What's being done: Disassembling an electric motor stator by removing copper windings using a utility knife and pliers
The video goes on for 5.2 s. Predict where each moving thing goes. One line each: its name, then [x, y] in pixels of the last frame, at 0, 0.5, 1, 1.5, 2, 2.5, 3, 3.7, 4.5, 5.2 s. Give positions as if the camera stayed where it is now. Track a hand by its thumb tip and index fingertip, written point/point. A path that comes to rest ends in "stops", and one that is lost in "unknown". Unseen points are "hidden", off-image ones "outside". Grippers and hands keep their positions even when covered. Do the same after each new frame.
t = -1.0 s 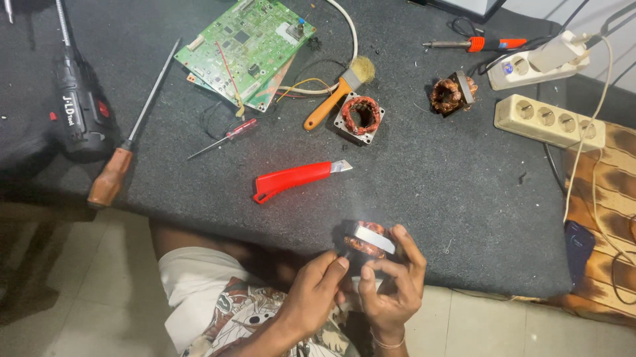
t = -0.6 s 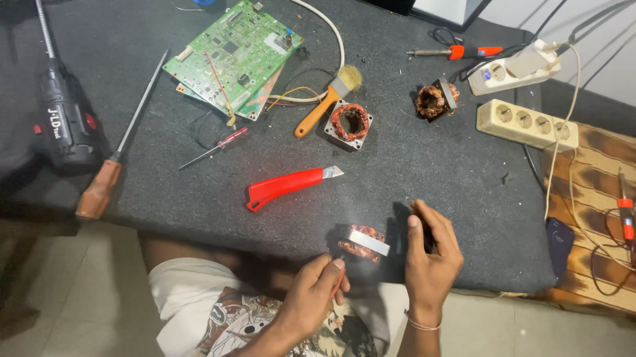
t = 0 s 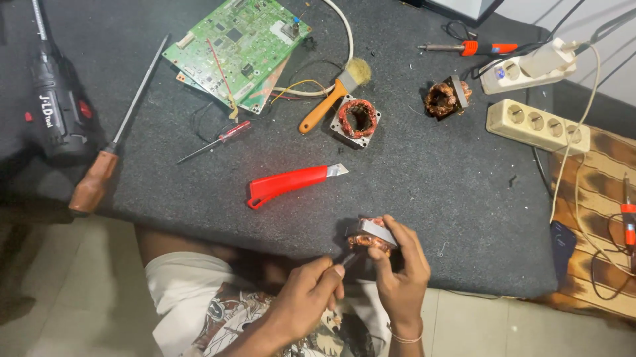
copper-wound motor stator: [374, 236] [376, 235] [376, 234] [414, 234] [421, 231] [411, 225] [410, 226] stops
red utility knife: [294, 180] [294, 180] [294, 180] [294, 180] [306, 178] [336, 252] [360, 237] [363, 240] stops
orange-handled cutting pliers: [338, 270] [330, 249] [325, 250] [341, 211] [345, 206] stops
left hand: [341, 270]/[337, 298] [338, 250]/[331, 275] [335, 250]/[322, 268] [358, 219]/[334, 218] [305, 194]/[299, 168] [335, 262]/[335, 251] [366, 242]/[371, 225] [367, 247]/[372, 221] [365, 247]/[370, 219] [367, 255]/[371, 225]
right hand: [374, 248]/[387, 219] [387, 239]/[391, 213] [389, 238]/[390, 216] [440, 226]/[426, 221] [451, 223]/[437, 223] [436, 218]/[427, 217] [435, 220]/[426, 218] [435, 221]/[426, 218] [434, 225]/[424, 222] [432, 224]/[426, 223]

